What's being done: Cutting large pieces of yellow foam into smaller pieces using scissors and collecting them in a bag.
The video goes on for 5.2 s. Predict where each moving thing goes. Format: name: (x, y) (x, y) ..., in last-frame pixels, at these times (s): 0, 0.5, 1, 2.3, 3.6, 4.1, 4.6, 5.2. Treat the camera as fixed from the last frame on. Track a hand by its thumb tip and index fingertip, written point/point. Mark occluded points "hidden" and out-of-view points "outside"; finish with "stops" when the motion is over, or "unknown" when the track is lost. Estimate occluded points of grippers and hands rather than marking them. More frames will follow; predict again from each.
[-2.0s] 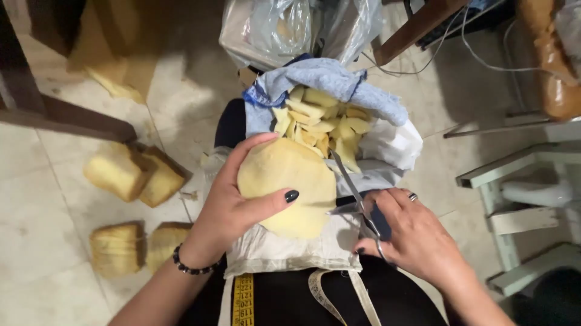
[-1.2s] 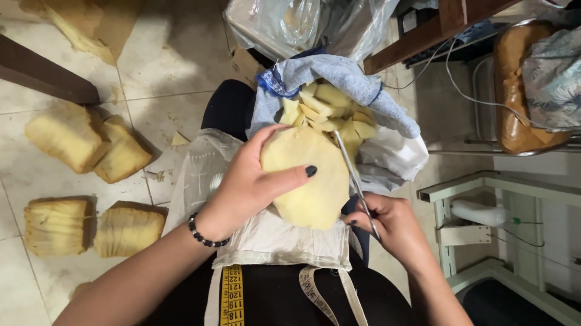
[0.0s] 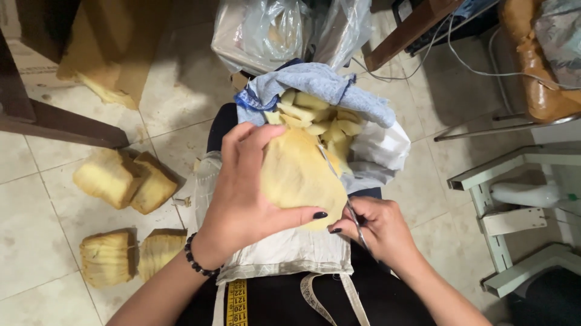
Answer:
large yellow foam piece: (301, 178) (301, 198) (305, 183) (308, 202) (320, 207) (301, 194) (289, 196) (290, 184)
metal scissors: (345, 195) (339, 205) (340, 188) (342, 191) (423, 181) (405, 186) (360, 203) (355, 197)
left hand: (317, 216)/(277, 132) (304, 193)/(298, 146) (309, 164)/(300, 142) (324, 193)/(292, 175) (309, 267)/(309, 221) (306, 227)/(286, 165) (285, 216)/(287, 174) (284, 194)/(286, 160)
right hand: (329, 227)/(353, 230) (331, 244)/(352, 233) (333, 218)/(361, 219) (337, 232)/(355, 215) (373, 213)/(363, 179) (354, 220)/(352, 186) (347, 247)/(368, 203) (348, 229)/(364, 233)

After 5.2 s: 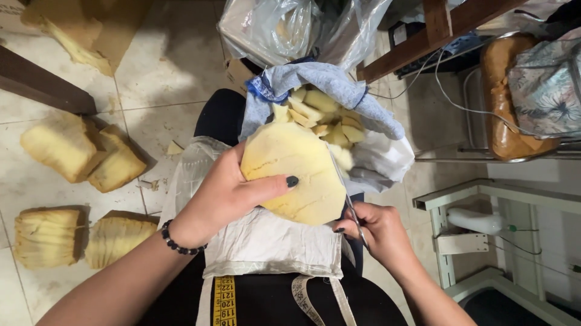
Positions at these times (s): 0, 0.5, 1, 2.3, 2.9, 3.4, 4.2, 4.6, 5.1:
large yellow foam piece: (294, 173) (286, 176) (293, 178) (310, 170) (308, 177) (305, 171) (308, 198) (307, 196) (319, 195)
metal scissors: (347, 197) (357, 207) (344, 206) (351, 190) (347, 201) (344, 192) (346, 213) (334, 203) (338, 198)
left hand: (288, 182)/(292, 149) (275, 193)/(286, 151) (290, 194)/(293, 154) (308, 182)/(307, 145) (311, 194)/(306, 154) (307, 179)/(300, 145) (303, 207)/(309, 156) (318, 201)/(311, 169) (332, 184)/(324, 168)
right hand: (337, 227)/(350, 233) (359, 257)/(359, 243) (332, 245)/(356, 232) (342, 226)/(357, 236) (332, 242)/(360, 209) (333, 222)/(357, 229) (339, 256)/(353, 214) (327, 241)/(353, 226) (329, 244)/(354, 224)

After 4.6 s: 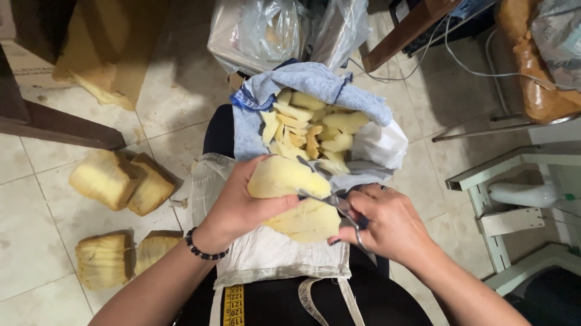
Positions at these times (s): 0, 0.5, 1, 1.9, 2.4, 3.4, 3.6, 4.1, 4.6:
large yellow foam piece: (294, 197) (306, 195) (307, 172) (304, 209) (305, 191) (343, 214) (496, 180) (461, 157) (465, 147)
metal scissors: (334, 200) (337, 194) (347, 183) (344, 197) (346, 184) (402, 202) (521, 197) (491, 183) (497, 180)
blue fabric bag of foam scraps: (317, 126) (317, 126) (317, 126) (317, 126) (317, 126) (317, 126) (317, 126) (316, 132) (328, 134)
left hand: (304, 202)/(295, 170) (316, 183)/(309, 167) (324, 160)/(311, 141) (301, 189)/(300, 151) (306, 168)/(303, 144) (315, 227)/(328, 175) (345, 162)/(371, 146) (320, 154)/(330, 139) (322, 147)/(339, 142)
right hand: (330, 240)/(357, 220) (333, 242)/(358, 219) (339, 211)/(357, 219) (337, 242)/(362, 208) (343, 215)/(362, 216) (368, 236)/(382, 246) (437, 235)/(439, 189) (453, 201)/(454, 161) (462, 190)/(464, 158)

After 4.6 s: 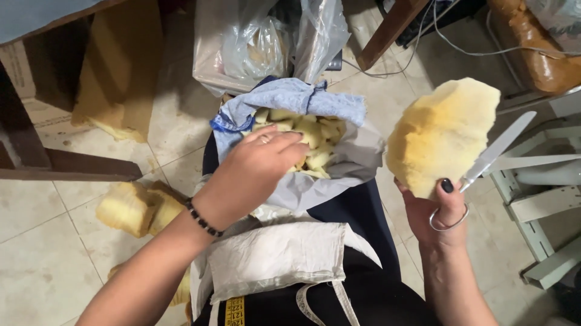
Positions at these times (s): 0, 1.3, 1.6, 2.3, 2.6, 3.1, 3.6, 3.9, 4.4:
large yellow foam piece: (442, 137) (398, 172) (389, 174) (275, 122) (325, 118) (410, 113) (352, 116) (388, 119) (409, 130)
metal scissors: (478, 167) (449, 189) (440, 192) (324, 133) (356, 140) (456, 167) (427, 142) (447, 141) (467, 149)
blue fabric bag of foam scraps: (296, 143) (291, 160) (289, 156) (290, 159) (281, 157) (285, 149) (289, 149) (303, 151) (302, 155)
left hand: (293, 156)/(308, 149) (291, 240)/(297, 239) (301, 225)/(321, 221) (224, 192)/(209, 132) (217, 188)/(233, 143) (248, 165)/(265, 144) (295, 147)/(301, 133) (288, 181)/(296, 145) (287, 178)/(298, 154)
right hand: (444, 181)/(444, 148) (397, 198)/(394, 152) (382, 199)/(376, 152) (295, 155)/(293, 136) (342, 165)/(307, 124) (400, 164)/(416, 109) (360, 149)/(381, 122) (387, 156)/(395, 115) (402, 170)/(403, 126)

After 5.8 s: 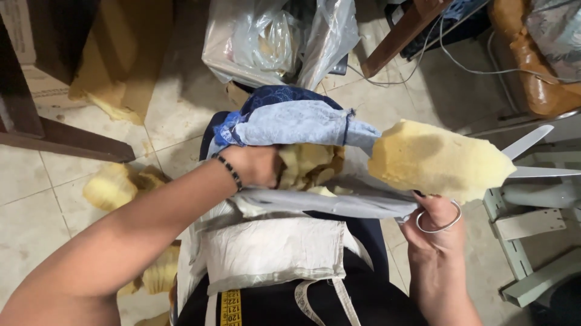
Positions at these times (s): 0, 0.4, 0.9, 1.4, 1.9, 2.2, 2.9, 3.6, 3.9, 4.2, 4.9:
large yellow foam piece: (439, 162) (435, 164) (425, 180) (440, 160) (441, 159) (418, 161) (396, 177) (397, 173) (405, 178) (379, 182) (393, 187)
metal scissors: (499, 167) (502, 167) (485, 168) (507, 166) (516, 175) (479, 189) (471, 204) (472, 205) (478, 210) (462, 208) (475, 212)
blue fabric bag of foam scraps: (310, 157) (307, 158) (306, 158) (309, 157) (311, 156) (306, 159) (298, 161) (291, 158) (292, 167) (284, 160) (294, 166)
left hand: (279, 188)/(269, 170) (313, 177)/(295, 155) (310, 202)/(319, 169) (311, 164)/(299, 160) (327, 152)/(326, 134) (286, 179)/(294, 180) (265, 164)/(264, 176) (248, 191)/(252, 193) (244, 231)/(228, 235) (264, 182)/(256, 201) (290, 173)/(293, 186)
right hand: (412, 195)/(410, 178) (409, 204)/(409, 188) (407, 200)/(413, 167) (415, 193)/(412, 162) (417, 186)/(431, 149) (416, 197)/(433, 158) (407, 218)/(429, 165) (409, 220)/(434, 164) (412, 220)/(444, 173) (393, 213)/(418, 174) (403, 220)/(432, 177)

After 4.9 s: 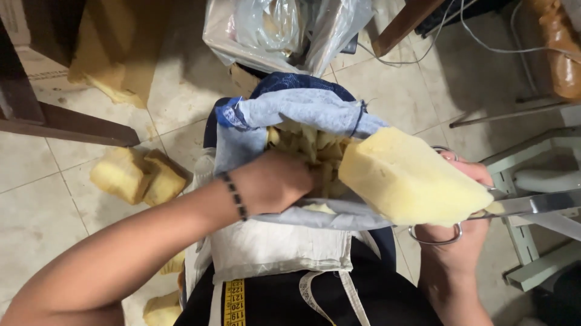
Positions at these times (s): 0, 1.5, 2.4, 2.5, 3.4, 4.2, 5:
large yellow foam piece: (411, 177) (294, 167) (254, 203) (251, 201) (261, 201) (241, 191) (262, 216)
metal scissors: (502, 207) (378, 197) (340, 214) (337, 210) (344, 204) (375, 209) (353, 187)
blue fabric bag of foam scraps: (304, 152) (310, 126) stops
left hand: (299, 159)/(302, 172) (287, 230)/(270, 81) (246, 197)/(245, 160) (240, 192)/(235, 154) (257, 200)/(266, 151) (237, 196)/(241, 145) (279, 196)/(287, 181)
right hand: (421, 213)/(454, 167) (338, 198)/(361, 162) (333, 276)/(348, 222) (335, 265)/(364, 237) (341, 252)/(371, 221) (372, 259)/(384, 197) (350, 231)/(388, 207)

